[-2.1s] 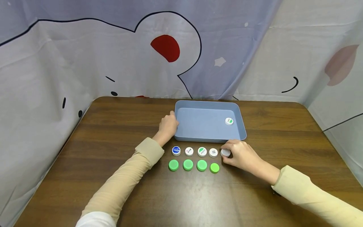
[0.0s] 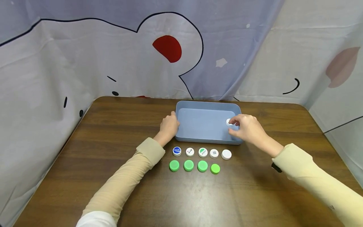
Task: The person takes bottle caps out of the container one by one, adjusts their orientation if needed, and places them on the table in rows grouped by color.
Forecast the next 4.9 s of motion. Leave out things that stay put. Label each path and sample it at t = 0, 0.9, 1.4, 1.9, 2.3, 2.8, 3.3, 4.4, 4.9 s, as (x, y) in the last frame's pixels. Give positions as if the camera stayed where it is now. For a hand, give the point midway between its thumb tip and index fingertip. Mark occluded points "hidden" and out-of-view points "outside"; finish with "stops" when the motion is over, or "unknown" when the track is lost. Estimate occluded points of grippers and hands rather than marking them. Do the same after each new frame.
white bottle cap with green logo: (229, 122) (231, 122) (230, 122) (230, 122) (229, 123) (230, 119) (231, 120) (236, 133) (240, 142)
right hand: (226, 127) (227, 121) (225, 122) (225, 122) (225, 122) (225, 120) (226, 121) (232, 134) (236, 142)

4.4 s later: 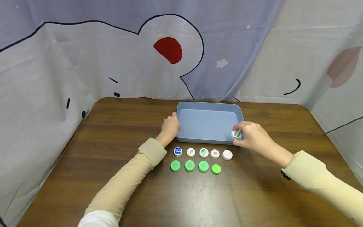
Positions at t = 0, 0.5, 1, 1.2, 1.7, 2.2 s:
white bottle cap with green logo: (237, 134) (241, 142) (241, 154) stops
right hand: (232, 134) (237, 142) (237, 153) stops

